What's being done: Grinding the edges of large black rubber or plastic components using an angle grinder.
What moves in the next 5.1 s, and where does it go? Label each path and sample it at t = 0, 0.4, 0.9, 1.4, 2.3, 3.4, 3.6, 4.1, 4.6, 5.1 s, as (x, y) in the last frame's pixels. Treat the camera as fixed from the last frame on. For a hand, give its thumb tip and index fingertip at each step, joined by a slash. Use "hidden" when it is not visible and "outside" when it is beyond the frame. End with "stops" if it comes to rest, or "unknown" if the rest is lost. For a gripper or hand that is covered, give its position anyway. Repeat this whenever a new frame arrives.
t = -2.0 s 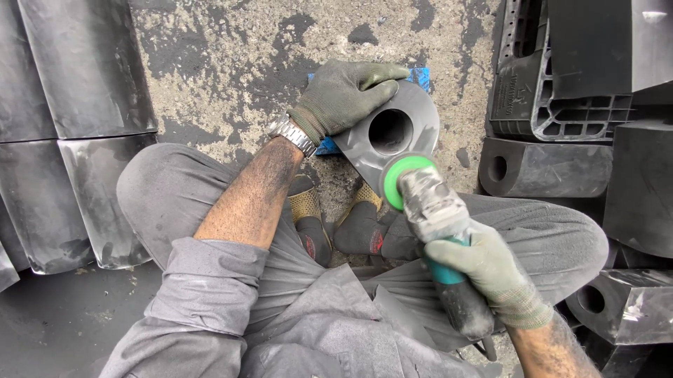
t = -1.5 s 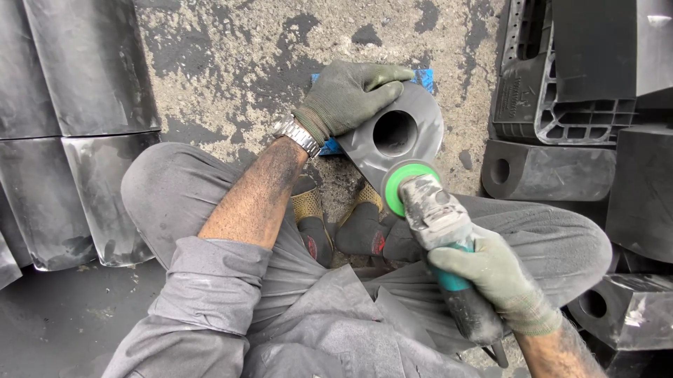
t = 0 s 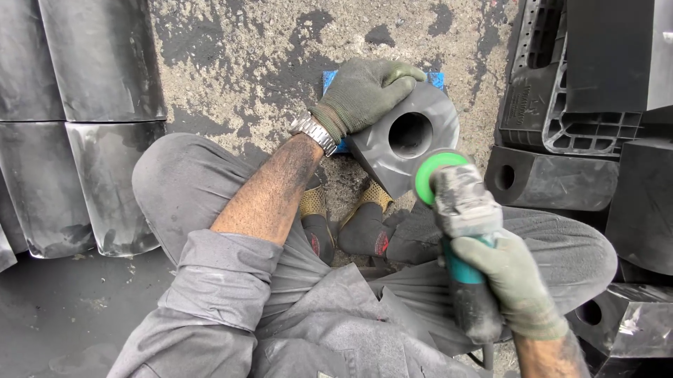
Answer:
teal angle grinder with green disc: (467, 237) (463, 239) (451, 240) (449, 251) (420, 220) (451, 239) (484, 264) (467, 245) (445, 259) (440, 258)
left hand: (409, 82)/(418, 75) (409, 78)/(420, 73) (407, 76)/(416, 77) (411, 81)/(417, 79) (412, 72)/(419, 76) (409, 76)/(412, 76) (405, 66)/(409, 77) (425, 290)/(429, 279) (439, 317)/(420, 317) (431, 316)/(429, 307)
right hand: (457, 242)/(449, 236) (456, 246)/(445, 241) (440, 249)/(434, 242) (439, 260)/(434, 250) (407, 230)/(405, 221) (447, 242)/(435, 237) (486, 266)/(467, 251) (481, 255)/(450, 235) (453, 260)/(428, 250) (447, 264)/(424, 253)

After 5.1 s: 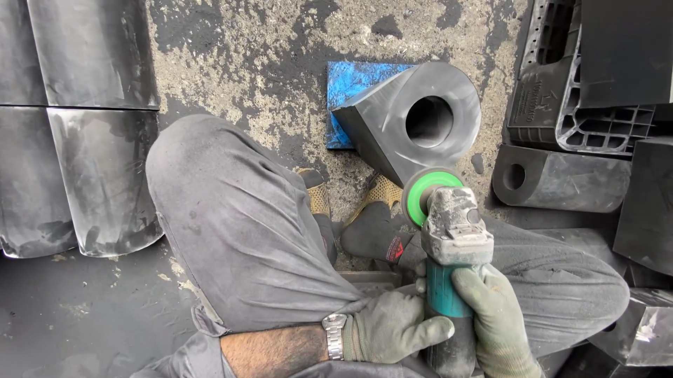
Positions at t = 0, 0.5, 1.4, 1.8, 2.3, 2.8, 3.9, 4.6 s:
teal angle grinder with green disc: (453, 262) (448, 261) (445, 248) (449, 257) (446, 245) (477, 272) (437, 233) (461, 250)
left hand: (446, 327)/(439, 314) (441, 319)/(434, 313) (438, 310)/(432, 307) (438, 314)/(432, 310) (437, 302)/(427, 301) (464, 347)/(437, 320) (437, 309)/(432, 304) (443, 330)/(456, 322)
right hand: (461, 269)/(434, 256) (452, 266)/(428, 256) (448, 258)/(428, 250) (454, 262)/(431, 251) (450, 250)/(427, 242) (492, 285)/(458, 264) (438, 238)/(424, 229) (466, 251)/(440, 246)

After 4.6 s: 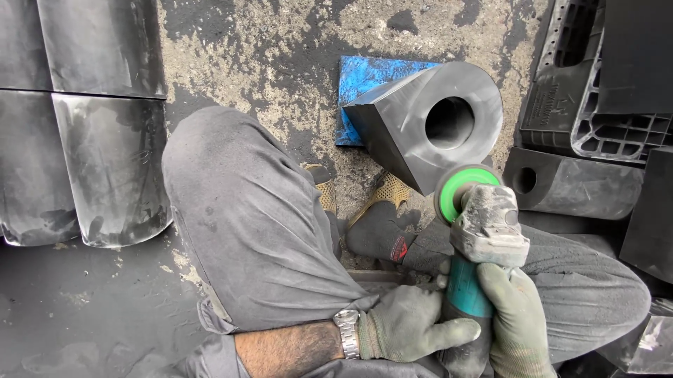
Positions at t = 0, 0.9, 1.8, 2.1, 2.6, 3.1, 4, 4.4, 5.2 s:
teal angle grinder with green disc: (478, 262) (487, 256) (464, 239) (471, 244) (467, 236) (458, 226) (495, 253) (466, 256) (467, 254)
left hand: (457, 342)/(471, 336) (464, 333)/(482, 325) (465, 307)/(450, 295) (466, 313)/(447, 301) (459, 301)/(444, 292) (455, 294)/(445, 281) (484, 341)/(448, 304) (469, 339)/(438, 303) (471, 339)/(450, 303)
right hand: (485, 264)/(456, 257) (499, 261)/(468, 251) (471, 244)/(453, 234) (473, 248)/(453, 241) (466, 242)/(448, 234) (462, 229)/(440, 223) (506, 262)/(476, 244) (471, 266)/(450, 246) (468, 263)/(451, 244)

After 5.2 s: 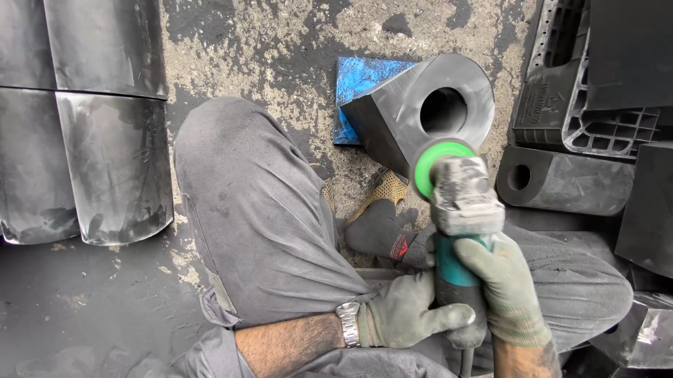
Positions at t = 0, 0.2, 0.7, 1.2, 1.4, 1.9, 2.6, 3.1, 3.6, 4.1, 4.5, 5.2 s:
teal angle grinder with green disc: (463, 236) (469, 236) (468, 227) (479, 208) (549, 243) (568, 263) (489, 268) (439, 263) (462, 254) (467, 257) (456, 263) (438, 258)
left hand: (468, 316)/(448, 287) (472, 317)/(452, 296) (470, 308)/(452, 285) (471, 281)/(452, 268) (456, 257)/(444, 234) (496, 214)/(511, 167) (415, 119)/(396, 34) (417, 116)/(429, 31) (417, 117)/(428, 33) (420, 119)/(431, 34) (421, 117)/(429, 33) (430, 86)/(429, 34)
right hand: (464, 243)/(447, 228) (471, 243)/(451, 227) (470, 233)/(449, 224) (490, 212)/(467, 195) (580, 251)/(537, 225) (598, 283)/(555, 252) (488, 271)/(468, 257) (432, 270)/(421, 256) (457, 258)/(440, 248) (460, 262)/(443, 252) (447, 270)/(432, 256) (434, 264)/(421, 253)

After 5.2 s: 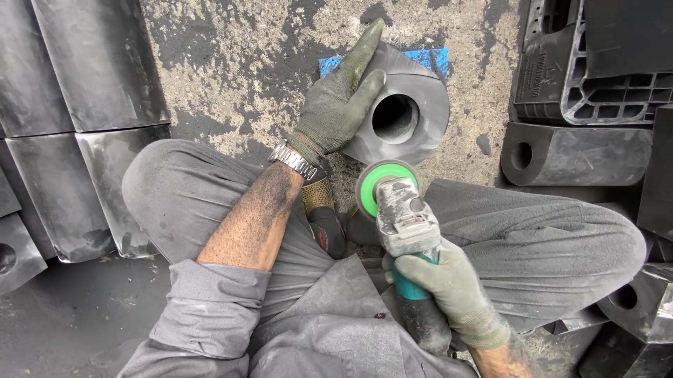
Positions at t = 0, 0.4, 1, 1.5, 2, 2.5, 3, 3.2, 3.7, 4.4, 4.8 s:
teal angle grinder with green disc: (412, 252) (416, 239) (402, 240) (404, 251) (405, 253) (403, 224) (425, 209) (418, 221) (472, 251) (454, 233) (438, 249)
left hand: (382, 80)/(374, 26) (376, 72)/(377, 26) (380, 75)/(382, 35) (379, 73)/(382, 35) (381, 70)/(384, 31) (381, 70)/(386, 32) (380, 72)/(385, 33) (377, 71)/(383, 32) (374, 107)/(371, 31) (373, 115)/(409, 44) (378, 119)/(408, 43)
right hand: (405, 260)/(397, 247) (406, 243)/(397, 234) (394, 248)/(387, 239) (396, 258)/(390, 247) (399, 263)/(392, 249) (392, 235)/(389, 224) (412, 218)/(404, 212) (409, 226)/(402, 219) (468, 254)/(451, 236) (443, 239)/(431, 225) (427, 254)/(419, 243)

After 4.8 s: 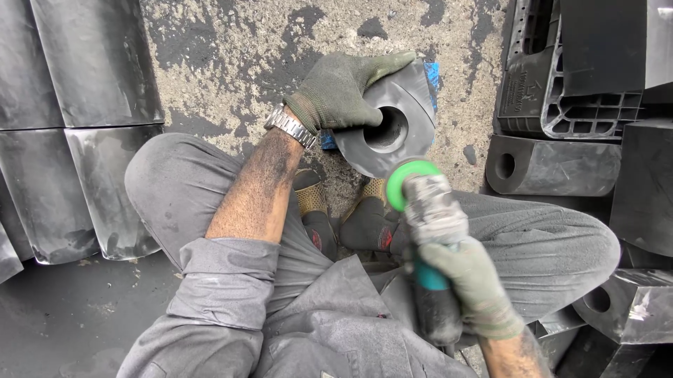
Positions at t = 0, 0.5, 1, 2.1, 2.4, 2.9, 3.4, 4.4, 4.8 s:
teal angle grinder with green disc: (434, 246) (429, 251) (420, 250) (430, 248) (395, 213) (393, 204) (468, 245) (413, 248) (429, 240)
left hand: (379, 122)/(409, 53) (381, 122)/(408, 53) (381, 122)/(407, 53) (393, 77)/(402, 67) (381, 55)/(398, 67) (375, 41)/(396, 67) (386, 106)/(369, 55) (368, 121)/(363, 77) (370, 123)/(371, 76)
right hand: (424, 250)/(416, 241) (417, 255)/(408, 244) (408, 256)/(401, 249) (418, 251)/(413, 244) (384, 222)/(384, 218) (383, 209)/(380, 209) (472, 244)/(455, 229) (404, 255)/(395, 246) (418, 245)/(407, 239)

